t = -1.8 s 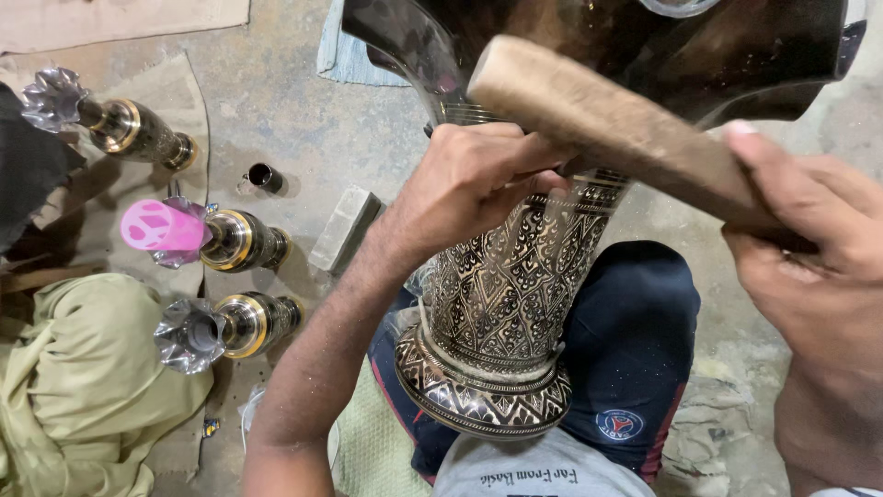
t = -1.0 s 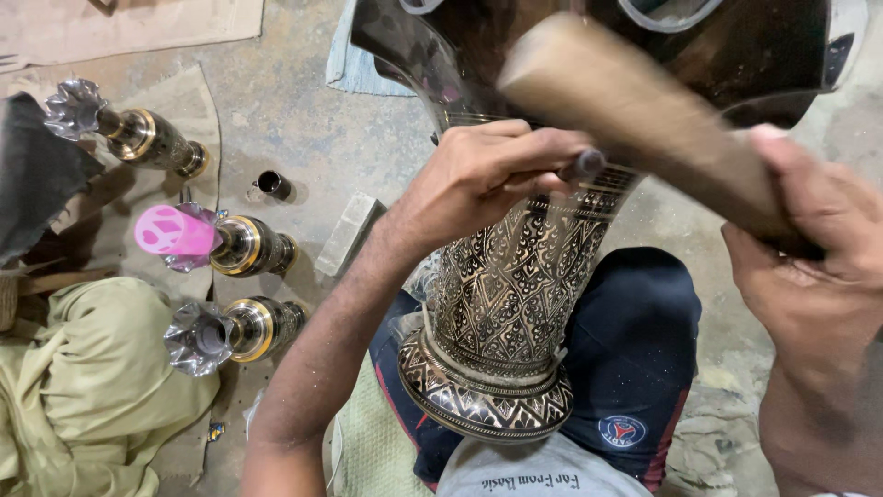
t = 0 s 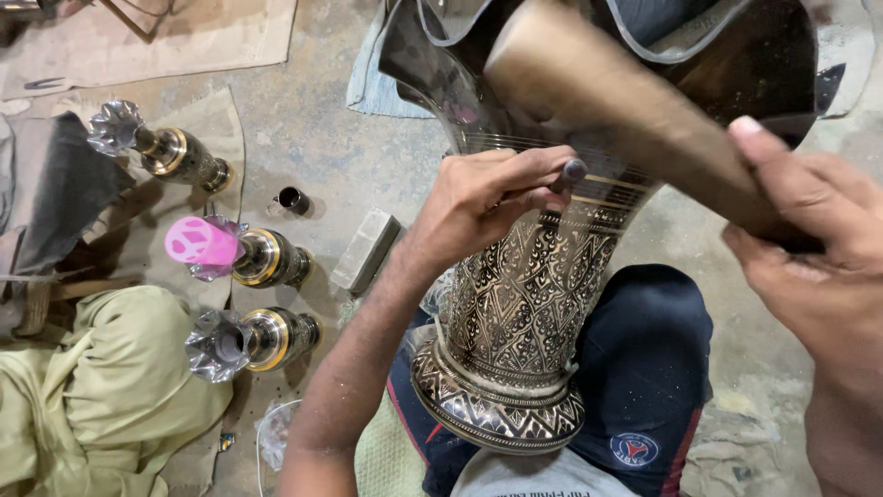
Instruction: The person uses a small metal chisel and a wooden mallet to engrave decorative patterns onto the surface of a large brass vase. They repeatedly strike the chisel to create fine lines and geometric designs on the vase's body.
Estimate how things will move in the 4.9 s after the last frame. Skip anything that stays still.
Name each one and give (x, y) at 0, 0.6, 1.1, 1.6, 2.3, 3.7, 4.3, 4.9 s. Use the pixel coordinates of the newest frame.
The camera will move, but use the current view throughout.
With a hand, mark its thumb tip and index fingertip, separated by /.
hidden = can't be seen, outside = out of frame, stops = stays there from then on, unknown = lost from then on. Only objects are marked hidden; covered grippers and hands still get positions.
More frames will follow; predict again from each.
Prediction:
wooden mallet stick: (648, 121) (607, 156) (636, 132) (613, 166) (649, 164) (670, 227) (805, 371) (732, 350)
small metal chisel: (564, 177) (553, 185) (564, 179) (554, 190) (565, 187) (509, 87) (630, 261) (626, 269)
left hand: (554, 202)/(569, 153) (553, 197)/(563, 163) (549, 199)/(563, 159) (543, 199)/(552, 180) (565, 204)/(579, 162) (501, 135)/(509, 60) (597, 263)/(662, 246) (595, 272)/(653, 263)
right hand: (732, 224)/(741, 133) (701, 212)/(683, 141) (696, 231)/(717, 134) (701, 211)/(694, 143) (736, 221)/(755, 164) (738, 315)/(753, 245) (659, 400)/(694, 374) (643, 372)/(668, 364)

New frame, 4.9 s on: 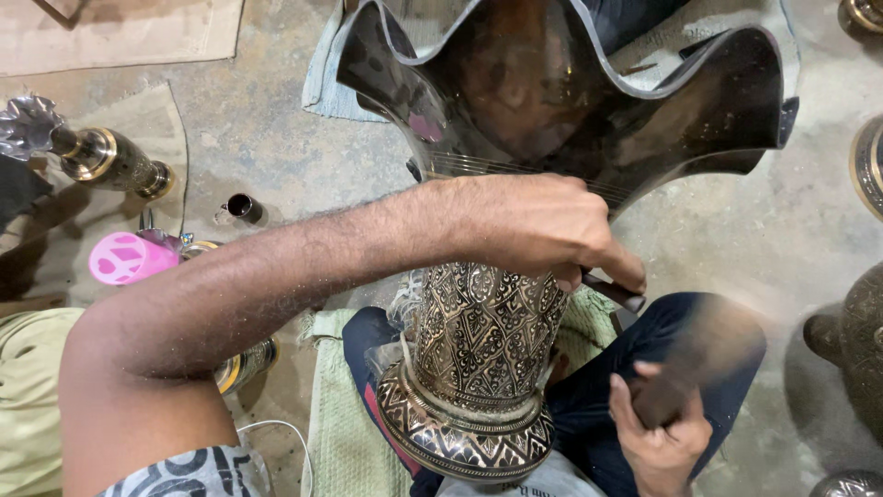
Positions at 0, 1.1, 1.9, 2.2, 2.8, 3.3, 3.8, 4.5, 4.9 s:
wooden mallet stick: (697, 359) (695, 345) (776, 354) (754, 334) (836, 323) (723, 297) (828, 309) (710, 211) (702, 183)
small metal chisel: (610, 290) (603, 284) (601, 273) (600, 259) (586, 234) (595, 257) (587, 247) (567, 230) (546, 221)
left hand: (580, 292)/(637, 284) (576, 287)/(630, 272) (571, 285)/(632, 261) (568, 269)/(629, 240) (563, 254)/(602, 210) (568, 264)/(626, 240) (561, 265)/(606, 226) (553, 252)/(577, 204) (534, 248)/(550, 198)
right hand: (615, 381)/(638, 373) (627, 377)/(649, 375) (677, 369)/(692, 366) (692, 349)/(719, 343) (770, 330)/(799, 309) (726, 330)/(751, 320) (722, 312)/(749, 310) (747, 274)/(758, 250) (761, 238)/(760, 204)

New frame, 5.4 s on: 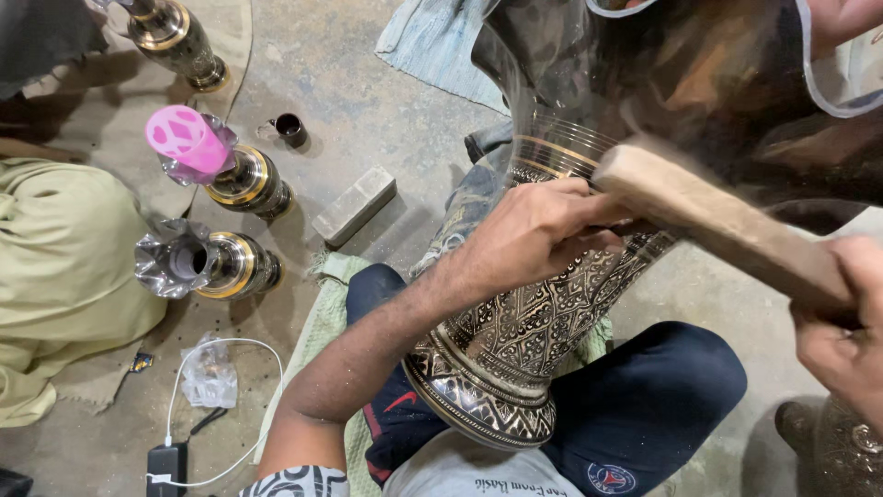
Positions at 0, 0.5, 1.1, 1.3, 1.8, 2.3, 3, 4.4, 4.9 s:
wooden mallet stick: (728, 231) (811, 184) (808, 163) (784, 160) (699, 212) (700, 190) (699, 200) (808, 212) (772, 251)
small metal chisel: (628, 226) (638, 221) (635, 224) (628, 222) (620, 230) (618, 228) (618, 229) (621, 253) (635, 259)
left hand: (619, 250)/(647, 213) (612, 246)/(633, 202) (611, 251)/(634, 204) (612, 249)/(632, 204) (604, 255)/(620, 212) (603, 256)/(617, 213) (604, 260)/(616, 219) (594, 271)/(625, 235) (601, 279)/(630, 249)
right hand: (791, 290)/(800, 263) (786, 279)/(796, 259) (804, 276)/(804, 247) (782, 262)/(801, 234) (774, 271)/(775, 243) (764, 265)/(775, 238) (761, 273)/(764, 245) (725, 313)/(768, 309) (723, 339)/(752, 312)

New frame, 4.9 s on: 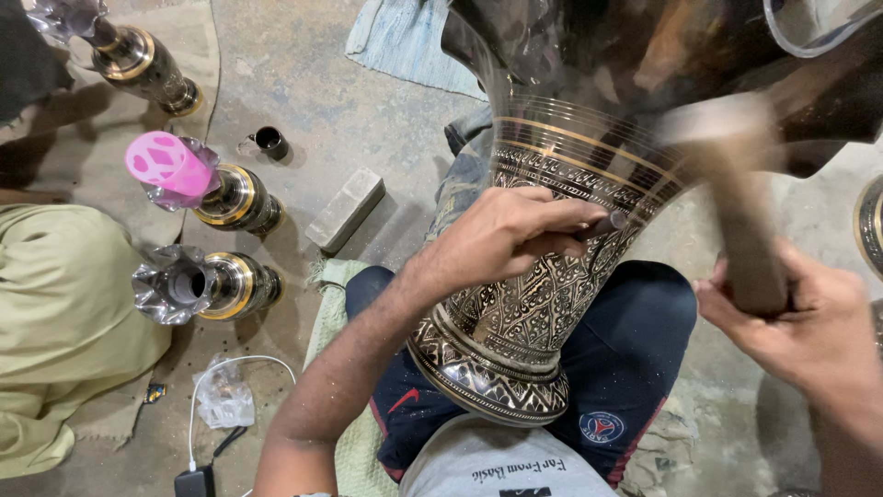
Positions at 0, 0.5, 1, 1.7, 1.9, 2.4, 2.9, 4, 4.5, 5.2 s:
wooden mallet stick: (738, 200) (667, 256) (748, 282) (777, 369) (795, 319) (809, 213) (698, 241) (713, 205) (706, 202) (767, 187)
small metal chisel: (603, 226) (581, 244) (592, 256) (600, 185) (597, 197) (604, 204) (588, 196) hidden hidden (655, 210)
left hand: (573, 251)/(597, 217) (571, 258)/(604, 228) (562, 267)/(602, 240) (611, 217)/(603, 161) (613, 215)/(609, 177) (617, 216)/(612, 183) (590, 236)/(612, 212) (595, 221)/(594, 210) (618, 225)/(613, 212) (655, 232)/(659, 196)
right hand: (702, 294)/(727, 264) (698, 310)/(729, 289) (696, 317)/(725, 297) (660, 326)/(683, 327) (693, 318)/(724, 294) (780, 289)/(806, 259) (823, 263)/(802, 217) (814, 248)/(817, 179) (802, 257)/(801, 188) (808, 259)/(847, 185)

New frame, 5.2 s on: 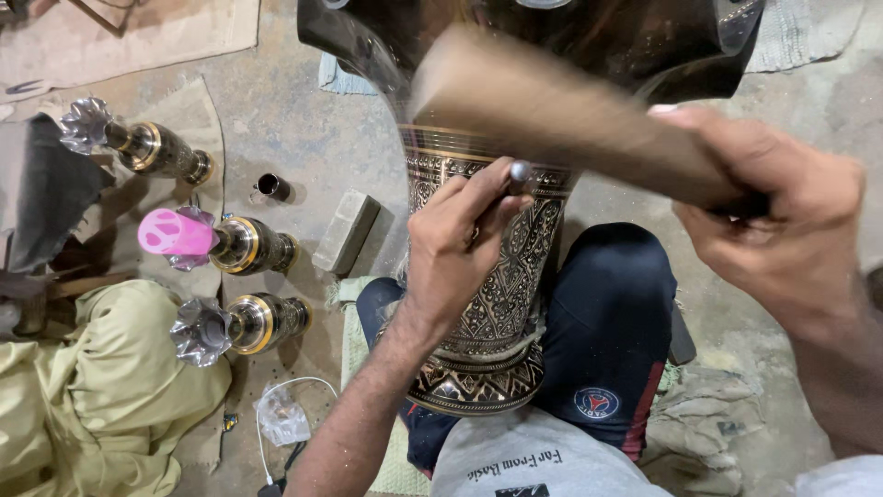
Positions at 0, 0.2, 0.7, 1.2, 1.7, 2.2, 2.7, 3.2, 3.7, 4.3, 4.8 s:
wooden mallet stick: (586, 127) (596, 116) (585, 168) (679, 126) (594, 178) (697, 132) (602, 189) (678, 151) (590, 217) (577, 219) (598, 218)
small metal chisel: (513, 179) (515, 179) (521, 194) (544, 192) (533, 205) (536, 200) (532, 214) (535, 210) hidden hidden (497, 234)
left hand: (522, 202)/(511, 164) (520, 203)/(515, 164) (526, 207)/(524, 175) (534, 217)/(539, 177) (531, 222)/(529, 190) (523, 227)/(534, 186) (527, 225)/(533, 197) (522, 237)/(525, 196) (520, 236)/(524, 219) (498, 241)/(512, 218) (504, 247)/(496, 228)
right hand: (674, 191)/(654, 101) (666, 194)/(659, 103) (677, 206)/(672, 135) (681, 227)/(678, 157) (684, 227)/(682, 157) (684, 232)/(680, 162) (682, 244)/(683, 173) (680, 248)/(674, 185) (670, 256)/(672, 189) (669, 246)/(664, 193) (656, 240)/(650, 192)

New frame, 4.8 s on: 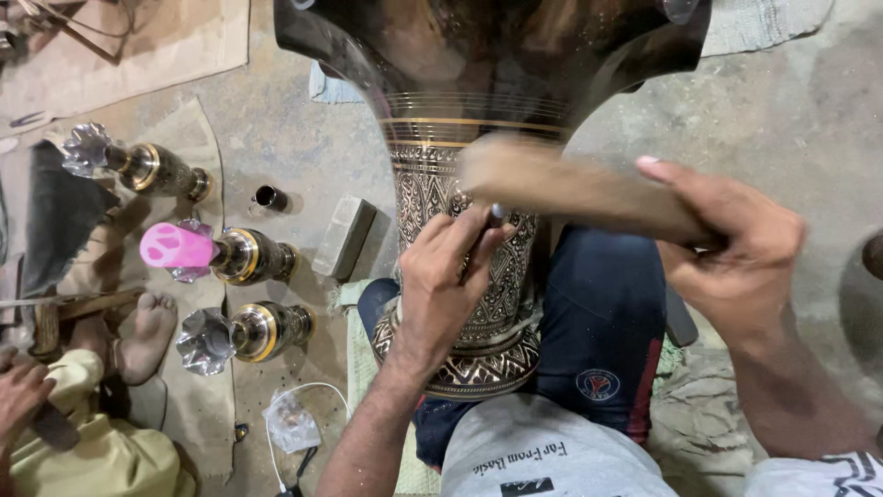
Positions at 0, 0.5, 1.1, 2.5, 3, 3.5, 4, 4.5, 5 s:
wooden mallet stick: (590, 193) (613, 191) (561, 214) (670, 279) (697, 267) (701, 252) (655, 226) (688, 244) (693, 201)
small metal chisel: (493, 218) (486, 225) hidden (615, 195) (616, 197) (605, 185) (603, 177) (601, 173) (596, 176)
left hand: (501, 231)/(492, 212) (496, 235)/(488, 205) (490, 229)/(484, 218) (597, 190)/(627, 176) (585, 184)/(624, 169) (575, 192)/(617, 161) (566, 192)/(606, 159) (567, 187)/(599, 152) (543, 186)/(593, 150)
right hand: (652, 212)/(640, 162) (658, 223)/(662, 171) (677, 207)/(650, 180) (655, 344)/(630, 307) (637, 330)/(629, 310) (647, 319)/(646, 301) (656, 304)/(659, 293) (644, 301)/(663, 280) (649, 291)/(658, 271)

